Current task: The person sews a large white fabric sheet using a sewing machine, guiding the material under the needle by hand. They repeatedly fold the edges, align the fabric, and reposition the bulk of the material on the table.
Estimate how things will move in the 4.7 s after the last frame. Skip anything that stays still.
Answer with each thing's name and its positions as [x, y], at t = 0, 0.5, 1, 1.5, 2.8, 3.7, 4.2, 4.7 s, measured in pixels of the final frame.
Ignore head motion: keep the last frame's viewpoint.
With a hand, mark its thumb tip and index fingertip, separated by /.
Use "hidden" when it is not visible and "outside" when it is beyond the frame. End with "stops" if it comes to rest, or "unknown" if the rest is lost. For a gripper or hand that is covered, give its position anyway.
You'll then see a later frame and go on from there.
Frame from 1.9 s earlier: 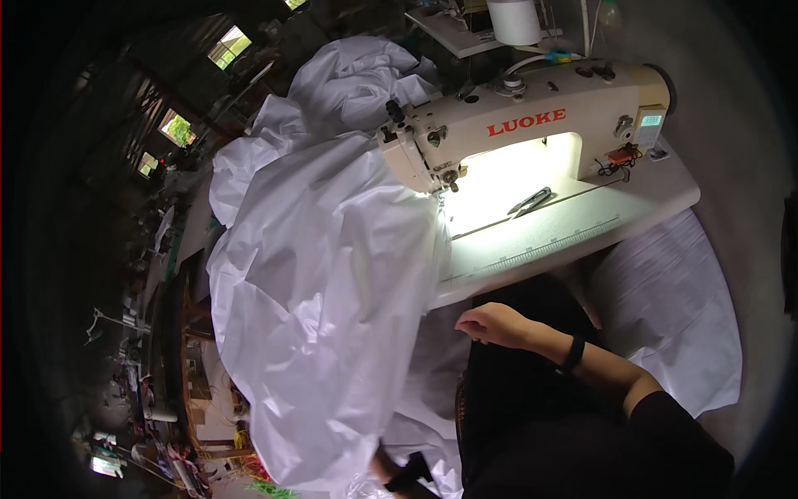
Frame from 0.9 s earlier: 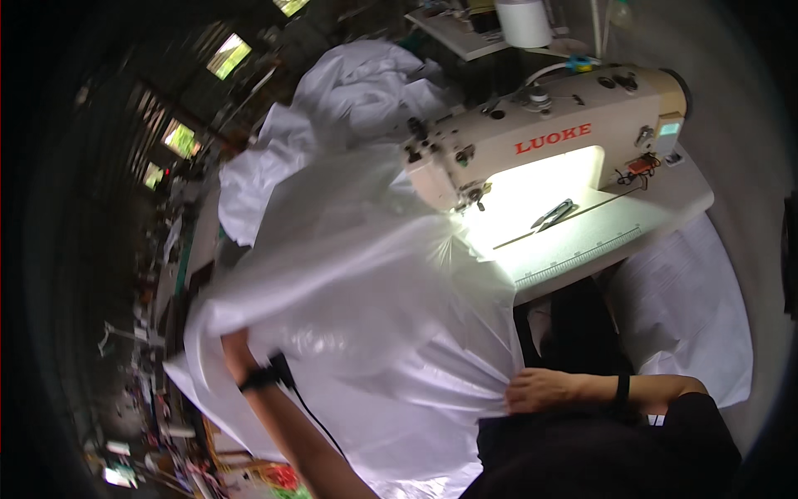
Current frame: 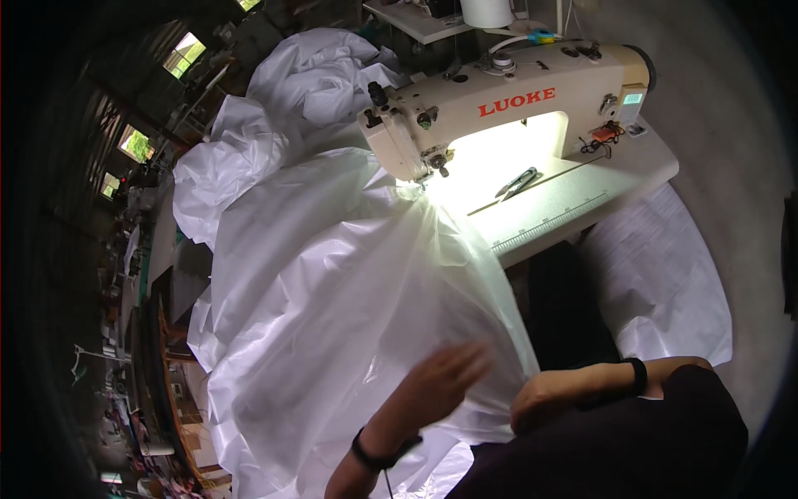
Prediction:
large white fabric sheet: [349, 312] [346, 319] [346, 321] [363, 333] [345, 346] [361, 348] [370, 345] [371, 344]
left hand: [460, 393]/[475, 363] [428, 365]/[431, 343] [440, 388]/[446, 368] [346, 343]/[317, 315] [361, 429]/[360, 427] [402, 400]/[406, 394] [464, 412]/[450, 389] [438, 402]/[446, 399]
right hand: [531, 424]/[522, 426] [526, 354]/[517, 349] [489, 279]/[485, 271] [530, 279]/[526, 274] [454, 408]/[452, 406] [459, 395]/[445, 375] [471, 471]/[460, 460] [491, 425]/[496, 415]

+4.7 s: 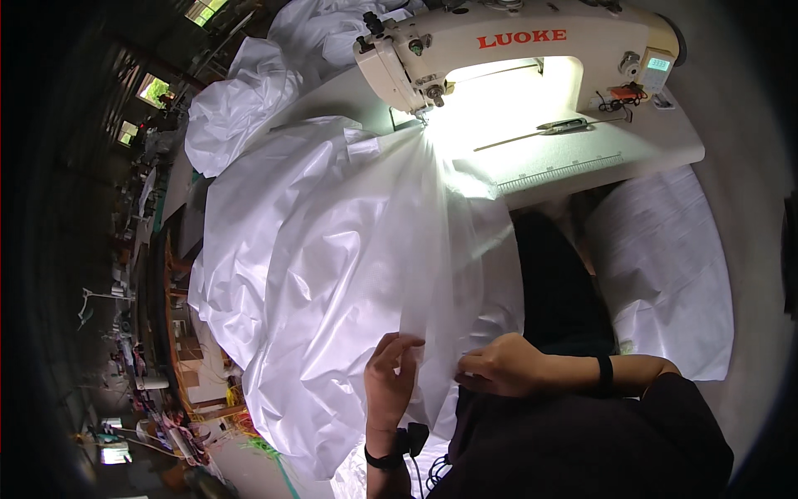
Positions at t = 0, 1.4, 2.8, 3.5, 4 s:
large white fabric sheet: [349, 274] [341, 276] [333, 246] stops
left hand: [410, 347]/[420, 344] [380, 346]/[370, 337] [441, 166]/[437, 153] [448, 167]/[443, 144] [445, 164]/[438, 138]
right hand: [463, 382]/[470, 372] [459, 320]/[450, 298] [487, 160]/[492, 161] [455, 129]/[464, 126] [444, 132]/[463, 128]

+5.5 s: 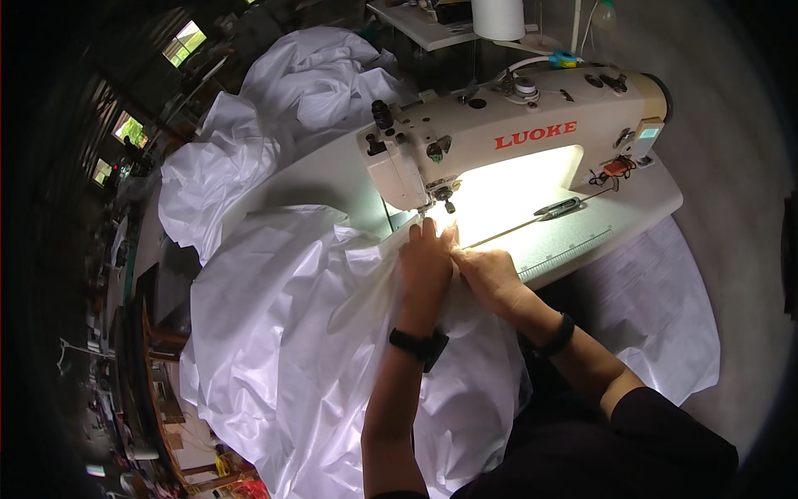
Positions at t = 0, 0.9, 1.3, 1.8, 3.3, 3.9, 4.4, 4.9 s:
large white fabric sheet: [330, 349] [331, 351] [332, 348] [330, 346] [354, 369] [361, 388] [353, 377] [358, 389]
left hand: [441, 245]/[445, 225] [432, 254]/[427, 233] [433, 257]/[429, 235] [427, 258]/[428, 236] [452, 438]/[452, 421] [474, 453]/[476, 437] [479, 438]/[479, 436] [496, 442]/[500, 432]
right hand: [460, 263]/[455, 252] [449, 257]/[447, 252] [456, 245]/[455, 242] [440, 235]/[434, 225] [524, 374]/[519, 352] [497, 460]/[489, 452] [488, 384]/[495, 383] [516, 453]/[526, 444]

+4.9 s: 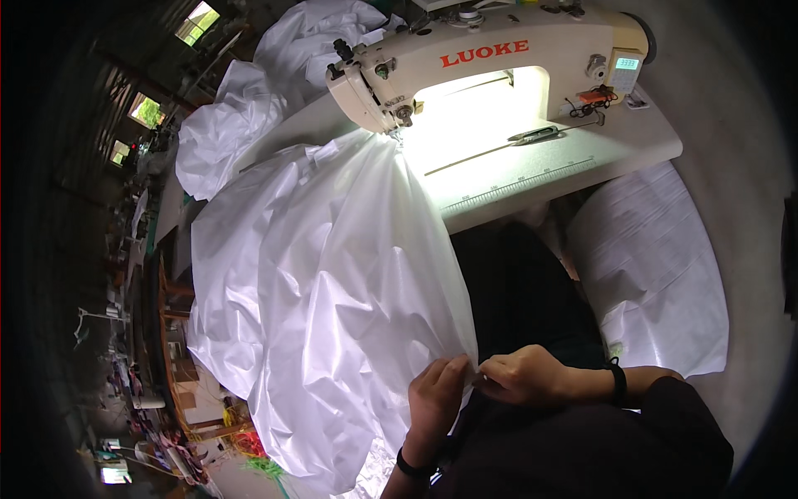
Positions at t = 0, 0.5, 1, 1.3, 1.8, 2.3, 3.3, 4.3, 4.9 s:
large white fabric sheet: [324, 293] [321, 296] [316, 289] [313, 269] [310, 239] [309, 252] [325, 268] [321, 292] [326, 275]
left hand: [462, 372]/[464, 360] [466, 361]/[462, 353] [471, 352]/[466, 352] [406, 297]/[396, 281] [303, 203]/[288, 186] [374, 358]/[335, 336] [370, 354]/[364, 345] [380, 381]/[376, 375] [464, 414]/[456, 381]
right hand: [481, 386]/[494, 378] [473, 301]/[461, 292] [447, 238]/[438, 210] [447, 243]/[437, 212] [418, 198]/[409, 175] [435, 280]/[438, 262] [408, 318]/[390, 294] [415, 359]/[413, 352] [465, 425]/[447, 421]

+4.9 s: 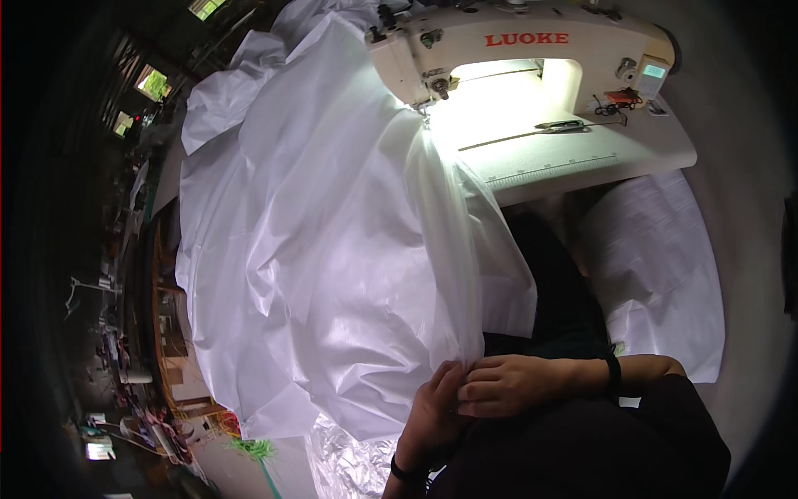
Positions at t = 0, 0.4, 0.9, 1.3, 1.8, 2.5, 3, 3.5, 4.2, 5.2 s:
large white fabric sheet: [343, 243] [348, 240] [337, 252] [335, 244] [332, 242] [320, 225] [313, 216] [317, 216] [318, 224] [309, 221]
left hand: [479, 400]/[473, 365] [454, 402]/[456, 363] [436, 383]/[433, 380] [470, 383]/[479, 366] [485, 373]/[485, 361] [477, 365]/[484, 353] [455, 269]/[456, 273] [464, 263]/[464, 242] [475, 268]/[475, 240] [361, 206]/[345, 179]
right hand: [481, 412]/[463, 407] [498, 419]/[470, 415] [529, 303]/[545, 259] [507, 385]/[517, 377] [507, 306]/[497, 313] [466, 232]/[460, 197] [454, 211]/[451, 181] [457, 216]/[458, 183] [485, 233]/[487, 249] [458, 212]/[452, 190]

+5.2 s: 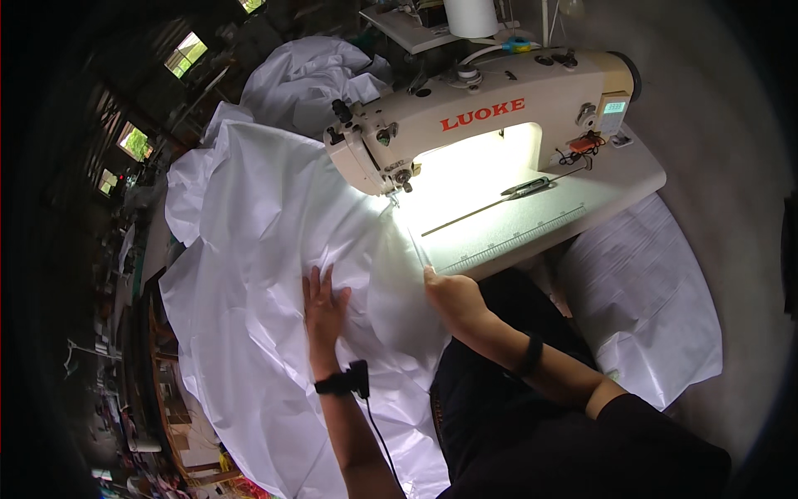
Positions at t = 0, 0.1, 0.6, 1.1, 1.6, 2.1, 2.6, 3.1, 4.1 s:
large white fabric sheet: [299, 312] [302, 302] [294, 290] [290, 301] [287, 303] [282, 299] [284, 279] [273, 313] [263, 312]
dark thread snips: [527, 187] [527, 187] [527, 187] [527, 187] [527, 187] [527, 187] [536, 191] [436, 228] hidden
left hand: [346, 291]/[327, 266] [341, 272]/[325, 249] [409, 274]/[402, 251] [401, 255]/[384, 230] [409, 252]/[401, 229] [410, 261]/[405, 237] [374, 243]/[370, 223] [341, 291]/[342, 286] [326, 388]/[333, 374]
right hand: [438, 288]/[430, 267] [433, 275]/[427, 256] [430, 265]/[424, 241] [416, 251]/[413, 229] [420, 178]/[427, 185] [499, 193]/[492, 181] [545, 199]/[537, 186] [442, 236]/[445, 229] [344, 370]/[346, 370]

